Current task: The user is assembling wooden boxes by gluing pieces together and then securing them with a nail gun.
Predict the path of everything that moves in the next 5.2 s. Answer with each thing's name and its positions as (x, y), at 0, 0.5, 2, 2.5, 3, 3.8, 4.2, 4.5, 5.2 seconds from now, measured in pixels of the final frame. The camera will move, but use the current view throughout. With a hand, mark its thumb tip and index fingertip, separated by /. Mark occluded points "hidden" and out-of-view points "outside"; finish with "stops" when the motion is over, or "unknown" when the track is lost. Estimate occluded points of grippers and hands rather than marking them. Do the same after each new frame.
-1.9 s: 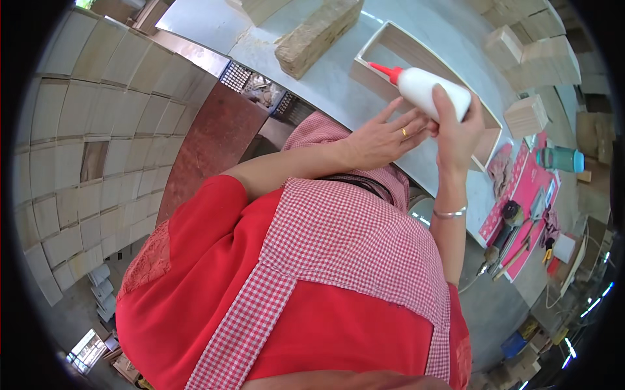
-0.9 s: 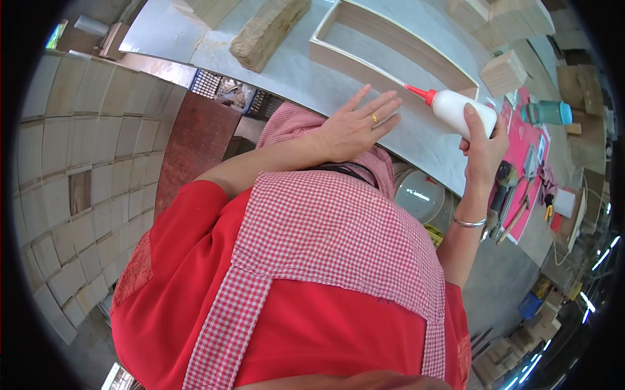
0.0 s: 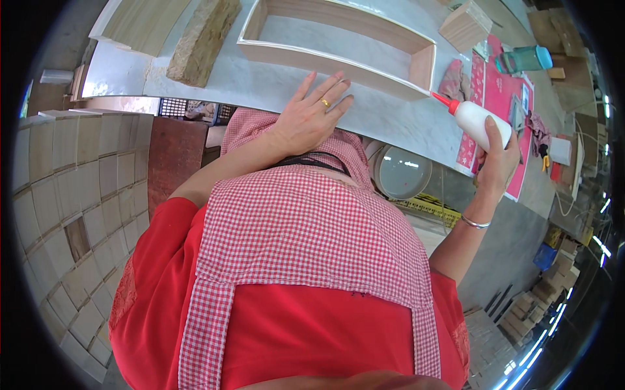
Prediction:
white glue bottle with red nozzle: (478, 124) (494, 84) (486, 80) stops
rectangular wooden box frame: (338, 47) (338, 47) (338, 47) (338, 47) (338, 47) (314, 71) (332, 76) stops
thin rectangular wooden panel: hidden hidden (433, 248) (494, 236) (376, 30) (317, 33) (331, 34) (333, 35) (341, 41)
left hand: (332, 119)/(348, 100) (325, 124)/(338, 103) (317, 116)/(333, 93) (287, 86)/(288, 81) (249, 58)/(235, 56) (245, 51)/(237, 44) (241, 51)/(231, 44) (239, 50)/(231, 43) (226, 51)/(220, 45)
right hand: (490, 118)/(491, 121) (486, 84)/(500, 96) (425, 231)/(423, 253) (479, 224)/(484, 246) (429, 97)/(432, 24) (374, 71)/(360, 10) (370, 71)/(353, 12) (366, 60)/(364, 12) (413, 97)/(417, 102)

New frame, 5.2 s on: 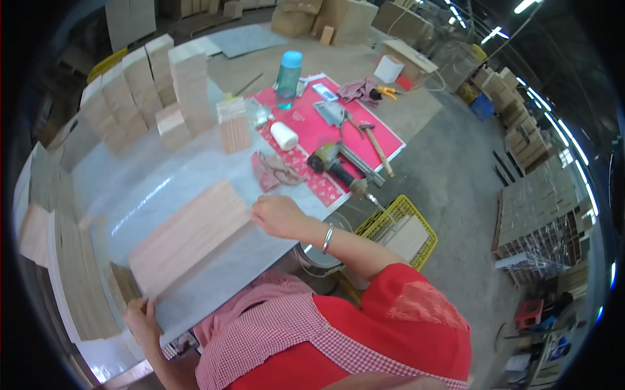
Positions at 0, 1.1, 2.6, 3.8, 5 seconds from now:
rectangular wooden box frame: (205, 262) (205, 262) (205, 262) (224, 248) (227, 255)
thin rectangular wooden panel: (190, 239) (200, 220) (193, 231) (185, 247) (210, 230)
yellow pneumatic nail gun: (328, 158) (328, 158) (328, 158) (294, 173) (278, 178)
left hand: (151, 302)/(145, 301) (198, 252)/(177, 233) (239, 227)/(221, 209) (246, 219)/(226, 191) (212, 245)/(183, 213)
right hand: (256, 218)/(262, 216) (256, 210)/(262, 209) (270, 213)/(272, 211) (313, 197)/(318, 193) (295, 203)/(305, 193)

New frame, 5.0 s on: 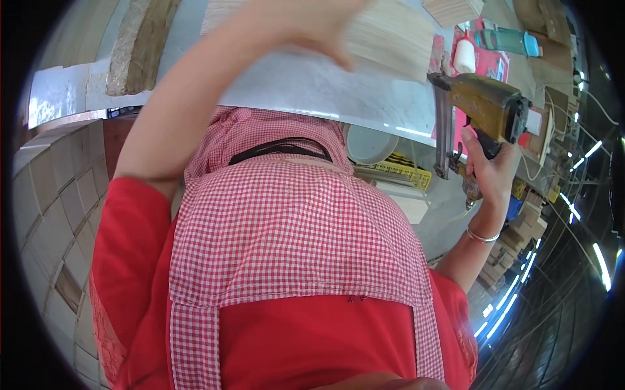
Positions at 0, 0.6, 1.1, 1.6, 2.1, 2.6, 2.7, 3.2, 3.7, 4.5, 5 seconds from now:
rectangular wooden box frame: (327, 66) (333, 66) (323, 61) (302, 62) (258, 64) (247, 60) (263, 64) (354, 60) (362, 72) (331, 43) (331, 45)
thin rectangular wooden panel: (361, 34) (345, 21) (338, 21) (328, 18) (312, 11) (313, 2) outside (390, 31) (395, 50) (366, 24) (365, 29)
yellow pneumatic nail gun: (485, 105) (470, 91) (464, 95) (442, 79) (359, 50) (348, 42) (360, 52) (484, 113) (461, 162) (466, 104) (466, 100)
left hand: (340, 46)/outside (289, 43)/outside (279, 42)/outside (265, 42)/(268, 2) (272, 42)/outside (270, 45)/outside (270, 44)/outside (365, 86)/(366, 56) outside outside outside
right hand: (462, 130)/(469, 132) (450, 115)/(454, 127) (440, 116)/(444, 132) (415, 117)/(426, 109) (355, 101)/(370, 82) (348, 97)/(368, 72) (355, 93)/(378, 69) (460, 141)/(474, 129) (441, 186)/(446, 184) (446, 128)/(454, 122) (444, 126)/(450, 120)

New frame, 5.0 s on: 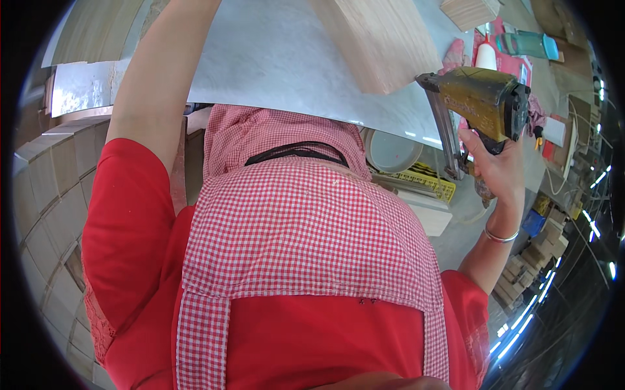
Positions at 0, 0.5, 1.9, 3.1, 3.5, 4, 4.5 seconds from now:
rectangular wooden box frame: (350, 51) (347, 48) (366, 74) (374, 77) (366, 73) stops
yellow pneumatic nail gun: (480, 101) (477, 111) (497, 127) (484, 102) (492, 103) (493, 157) (520, 171)
left hand: outside outside (361, 59)/(370, 18) (337, 66)/outside (294, 59)/(279, 23) (435, 190)/(441, 175) (414, 192)/(408, 167)
right hand: (460, 130)/(468, 125) (459, 139)/(467, 133) (474, 145)/(475, 154) (454, 126)/(461, 127) (459, 129)/(468, 129) (460, 162)/(459, 163) (510, 170)/(497, 168)

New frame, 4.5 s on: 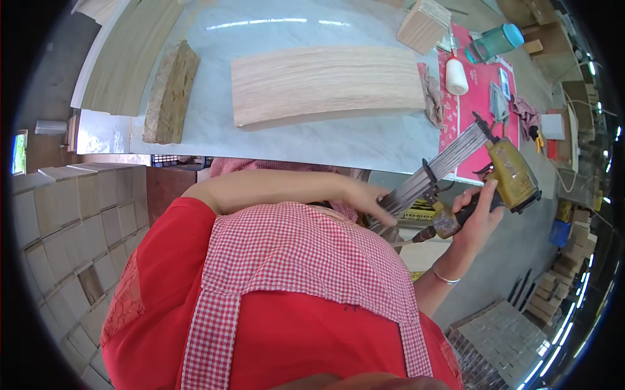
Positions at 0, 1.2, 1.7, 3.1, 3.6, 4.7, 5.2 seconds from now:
rectangular wooden box frame: (327, 118) (327, 118) (327, 118) (327, 118) (327, 118) (327, 118) (360, 112)
yellow pneumatic nail gun: (506, 175) (476, 159) (479, 157) (480, 157) (480, 157) (485, 168) (496, 137)
silver strip of nails: hidden hidden (463, 154) (452, 147) (452, 146) hidden hidden
left hand: (395, 225)/(393, 203) (392, 214)/(391, 209) (391, 222)/(394, 206) (394, 218)/(395, 206) (393, 219)/(395, 208) (394, 199)/(403, 178) (349, 132)/(351, 100)
right hand: (490, 177)/(478, 180) (500, 123)/(500, 128) (472, 172)/(471, 168) (445, 155)/(451, 151) (441, 152)/(446, 150) (455, 180)/(461, 180) (475, 162)/(480, 164)

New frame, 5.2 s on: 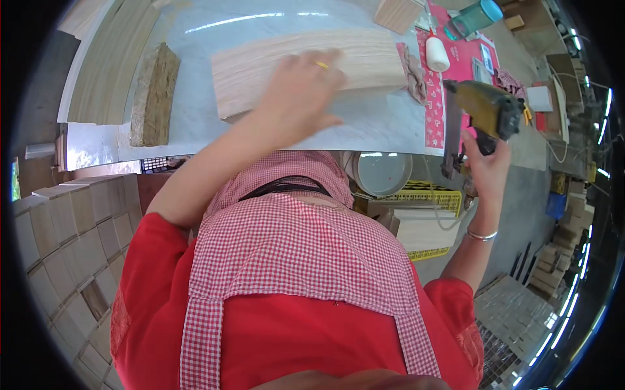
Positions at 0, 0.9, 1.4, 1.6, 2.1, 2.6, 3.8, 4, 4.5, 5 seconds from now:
rectangular wooden box frame: (347, 95) (305, 85) (314, 91) (313, 93) (312, 93) (315, 96) (307, 104) (298, 105) (315, 99) (321, 99)
thin rectangular wooden panel: (311, 66) (323, 59) (331, 65) (330, 67) (331, 66) (344, 73) (311, 73) (301, 71) (321, 62) (329, 62)
yellow pneumatic nail gun: (483, 107) (436, 109) (438, 92) (436, 91) (435, 88) (451, 106) (450, 94) (436, 96) (406, 81) (399, 77)
left hand: (337, 113)/(337, 81) (218, 21)/(213, 21) (218, 21)/(211, 21) (217, 21)/(211, 20) (216, 21)/(210, 21) (325, 101)/(345, 59) (332, 80)/(324, 30) (261, 105)/(254, 59) (292, 94)/(282, 54) (297, 100)/(288, 55)
right hand: (464, 133)/(470, 135) (423, 136)/(433, 124) (432, 119)/(437, 103) (430, 120)/(438, 103) (427, 111)/(436, 104) (439, 134)/(447, 117) (433, 122)/(444, 123) (417, 120)/(427, 120) (387, 116)/(401, 114) (387, 114)/(402, 103)

